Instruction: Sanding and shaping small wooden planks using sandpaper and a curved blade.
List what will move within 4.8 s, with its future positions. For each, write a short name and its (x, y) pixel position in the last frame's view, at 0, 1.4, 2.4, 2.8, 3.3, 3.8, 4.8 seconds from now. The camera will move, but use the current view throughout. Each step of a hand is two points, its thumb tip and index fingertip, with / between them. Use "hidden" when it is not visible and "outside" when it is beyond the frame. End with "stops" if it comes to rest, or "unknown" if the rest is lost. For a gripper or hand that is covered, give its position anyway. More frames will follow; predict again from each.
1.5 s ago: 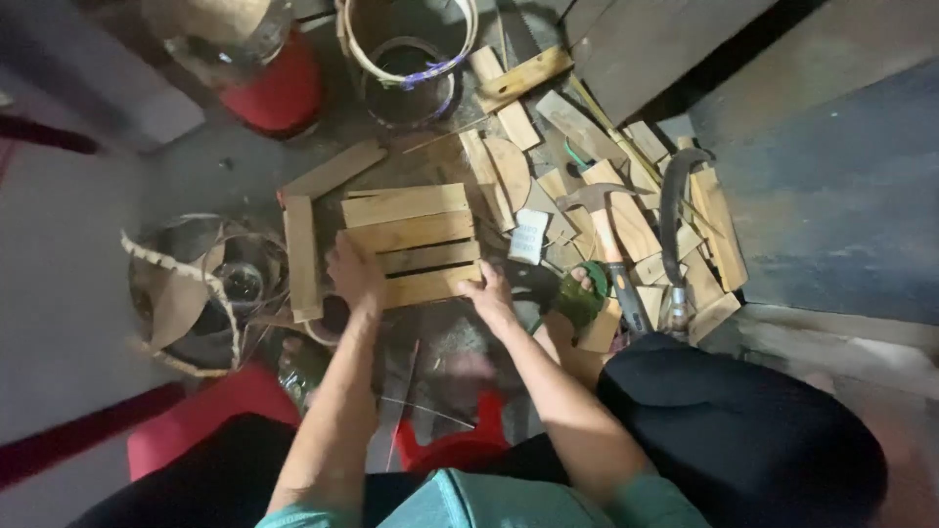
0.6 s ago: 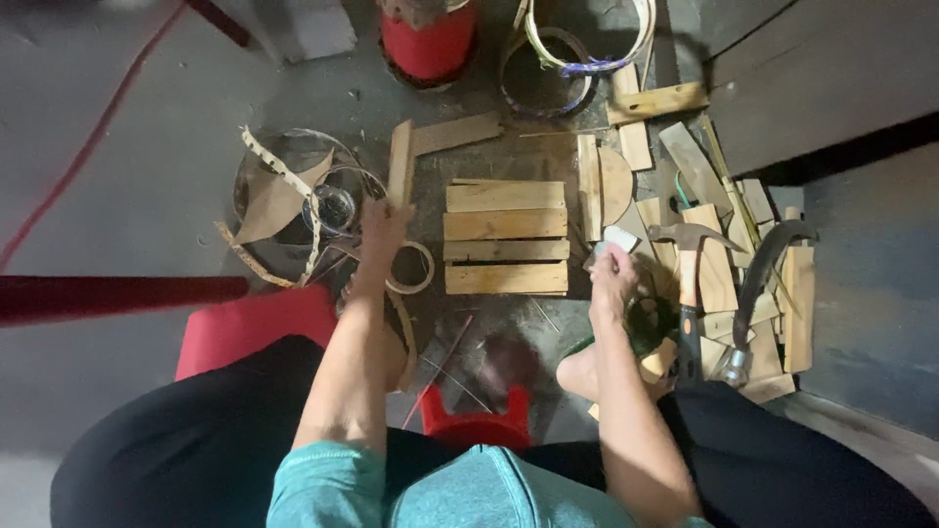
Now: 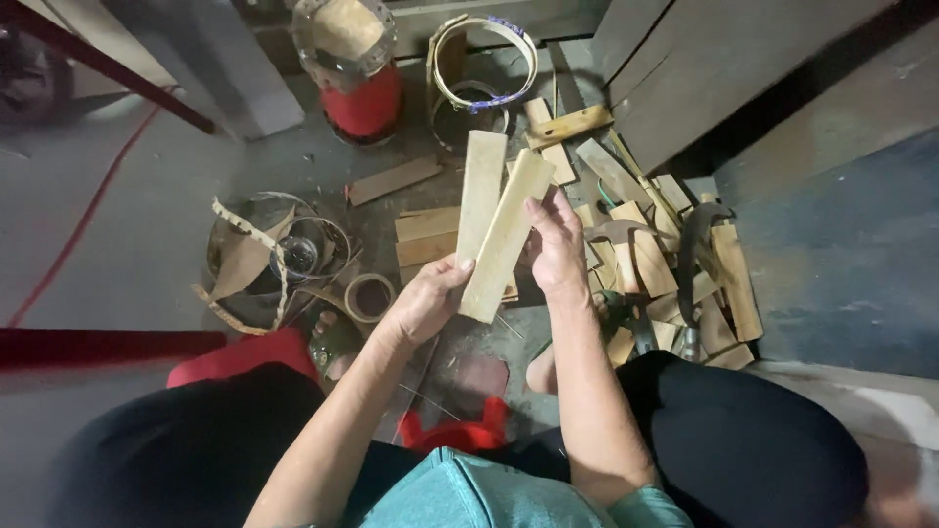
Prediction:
pale wooden plank: (506, 235) (500, 237) (473, 238) (458, 245) (452, 241) (423, 257) (442, 244)
yellowish wooden plank: (480, 195) hidden (485, 254) (474, 258) (465, 249) hidden hidden
left hand: (474, 264)/(491, 260) (479, 290)/(472, 269) (436, 278)/(425, 240) (412, 269)/(404, 252) (403, 268)/(401, 261) (392, 276)/(384, 267) (413, 283)/(398, 269)
right hand: (518, 195)/(526, 176) (529, 204)/(502, 204) (532, 201)/(531, 194) (528, 208)/(521, 202) (545, 201)/(536, 198) (579, 231)/(573, 216) (602, 318)/(604, 316)

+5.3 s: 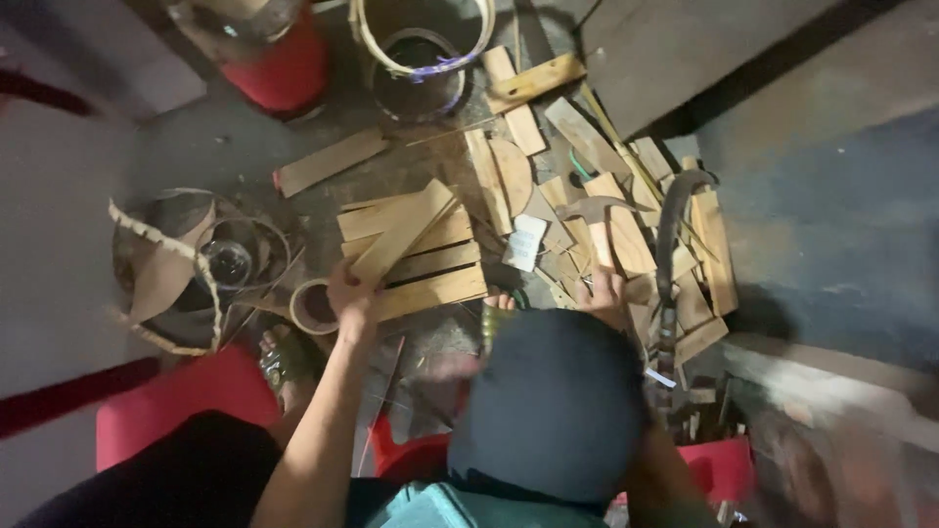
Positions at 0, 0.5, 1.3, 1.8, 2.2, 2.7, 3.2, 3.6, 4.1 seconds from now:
pale wooden plank: (401, 233) (404, 232) (409, 241) (414, 234) (434, 212) (430, 216) (428, 231) (461, 252) (431, 294)
piece of red sandpaper with white back: (524, 242) (522, 245) (440, 206) (433, 190) (403, 233) (467, 163) (729, 261) (830, 352) (461, 253)
left hand: (373, 271)/(352, 258) (385, 278)/(364, 265) (393, 267)/(393, 271) (392, 253)/(400, 257) (389, 253)/(396, 250) (392, 254)/(398, 256) (400, 246)/(406, 240) (429, 283)/(430, 278) (396, 295)/(429, 307)
right hand: (571, 282)/(587, 267) (527, 245)/(534, 252) (456, 206)/(457, 173) (450, 212)/(437, 196) (426, 249)/(418, 246) (467, 195)/(469, 187) (749, 277)/(728, 268) (791, 372)/(834, 392) (455, 272)/(450, 258)

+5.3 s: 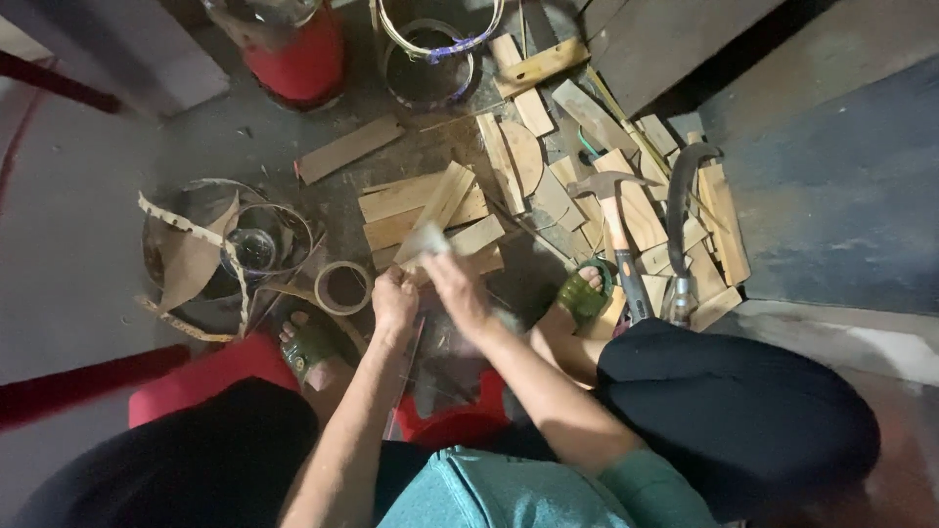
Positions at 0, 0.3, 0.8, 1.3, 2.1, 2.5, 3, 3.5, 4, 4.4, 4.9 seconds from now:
pale wooden plank: (467, 242) (468, 239) (424, 258) (448, 268) (448, 260) (445, 258) (449, 249) (442, 261) (445, 240) (437, 236) (433, 232)
piece of red sandpaper with white back: (427, 242) (425, 239) (465, 194) (455, 211) (465, 221) (474, 218) (444, 249) (483, 224) (501, 203) (466, 195) (460, 204)
left hand: (412, 274)/(413, 276) (410, 273)/(414, 273) (381, 265)/(381, 236) (412, 237)/(398, 229) (439, 280)/(441, 276) (432, 280)/(437, 286) (427, 280)/(433, 281) (424, 285)/(432, 277) (425, 269)/(427, 262) (409, 255)/(408, 251) (411, 241)/(406, 249)
right hand: (431, 271)/(417, 260) (419, 276)/(412, 265) (492, 200)/(486, 197) (470, 220)/(467, 215) (476, 244)/(468, 236) (481, 247)/(473, 240) (447, 268)/(432, 262) (488, 254)/(481, 240) (507, 219)/(507, 209) (472, 225)/(467, 209) (452, 243)/(441, 234)

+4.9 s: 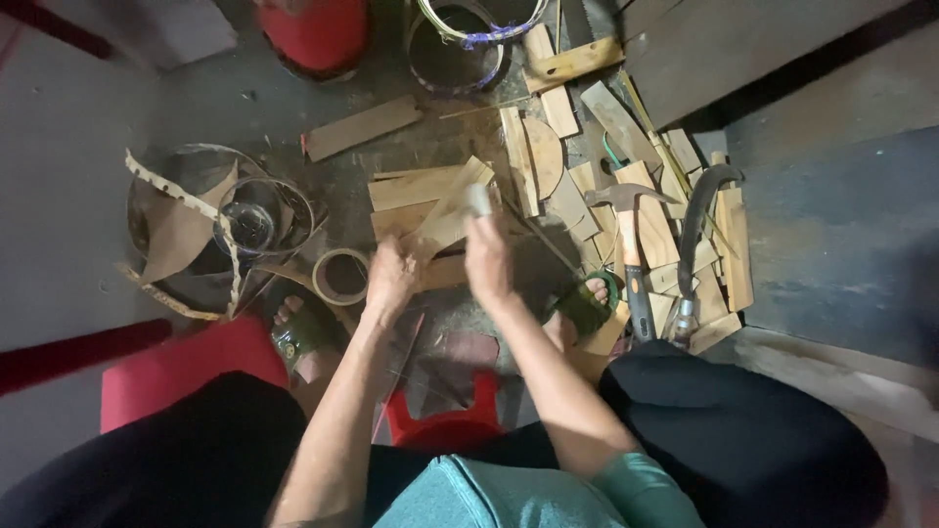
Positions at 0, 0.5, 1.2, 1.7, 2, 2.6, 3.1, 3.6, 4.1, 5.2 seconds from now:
pale wooden plank: (450, 230) (465, 219) (465, 221) (460, 234) (457, 233) (452, 227) (451, 225) (467, 216) (461, 221) (495, 233)
piece of red sandpaper with white back: (478, 201) (442, 215) (441, 219) (489, 194) (503, 195) (487, 194) (479, 200) (445, 210) (511, 193) (558, 201)
left hand: (427, 239)/(420, 245) (422, 238)/(417, 241) (410, 242)/(416, 240) (427, 258)/(422, 235) (422, 256)/(421, 235) (425, 234)/(420, 249) (425, 232)/(432, 244) (422, 233)/(414, 258) (418, 222)/(427, 234) (425, 278)/(449, 243)
right hand: (466, 241)/(454, 230) (439, 228)/(429, 211) (439, 247)/(431, 235) (489, 228)/(484, 209) (498, 228)/(492, 210) (474, 236)/(464, 215) (470, 241)/(459, 231) (440, 235)/(429, 217) (506, 218)/(501, 210) (544, 211)/(554, 201)

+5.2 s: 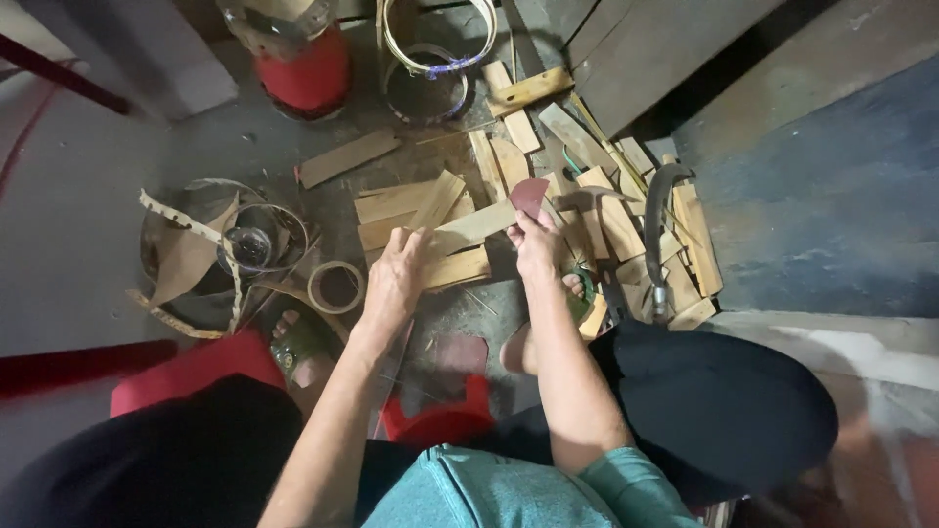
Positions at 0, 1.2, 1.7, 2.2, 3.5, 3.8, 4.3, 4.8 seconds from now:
pale wooden plank: (472, 227) (442, 237) (456, 228) (439, 230) (453, 230) (443, 209) (382, 204) (387, 195)
piece of red sandpaper with white back: (528, 199) (489, 215) (426, 231) (483, 208) (419, 235) (533, 225) (519, 218) (511, 236)
left hand: (411, 264)/(429, 231) (412, 262)/(412, 245) (414, 252)/(412, 238) (416, 254)/(415, 237) (400, 248)/(410, 248) (406, 229)/(399, 227) (353, 252)/(350, 251) (413, 264)/(395, 247)
right hand: (517, 209)/(525, 201) (475, 249)/(478, 226) (428, 265)/(422, 239) (490, 230)/(482, 228) (424, 263)/(414, 253) (526, 238)/(525, 233) (513, 232)/(519, 226) (515, 243)/(519, 236)

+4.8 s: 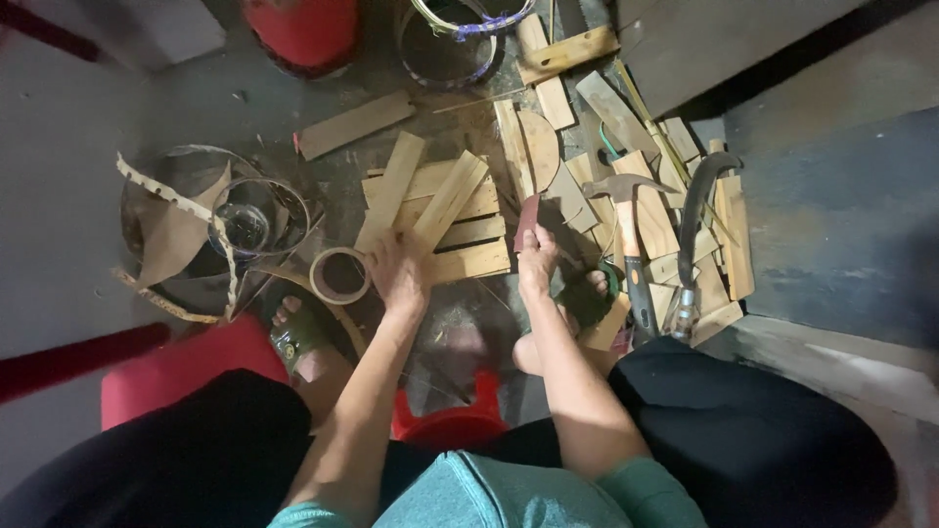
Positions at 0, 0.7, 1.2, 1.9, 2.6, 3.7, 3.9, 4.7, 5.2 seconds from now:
yellowish wooden plank: (448, 202) (465, 241) (468, 236) (475, 234) (602, 322) (615, 479) (546, 376) (434, 259) (440, 217)
piece of red sandpaper with white back: (527, 221) (503, 195) (493, 191) (517, 190) (663, 120) (644, 176) (584, 174) (474, 195) (476, 187)
left hand: (419, 255)/(400, 236) (422, 247)/(432, 229) (430, 252)/(444, 231) (423, 250)/(431, 234) (462, 271)/(470, 238) (453, 348)/(477, 302) (429, 315)/(406, 241) (390, 233)/(403, 228) (380, 235)/(398, 244)
right hand: (530, 230)/(534, 221) (497, 228)/(498, 208) (491, 225)/(484, 205) (515, 196)/(506, 201) (666, 156)/(668, 144) (615, 194)/(616, 191) (557, 194)/(556, 193) (475, 219)/(470, 205) (469, 219)/(464, 205)

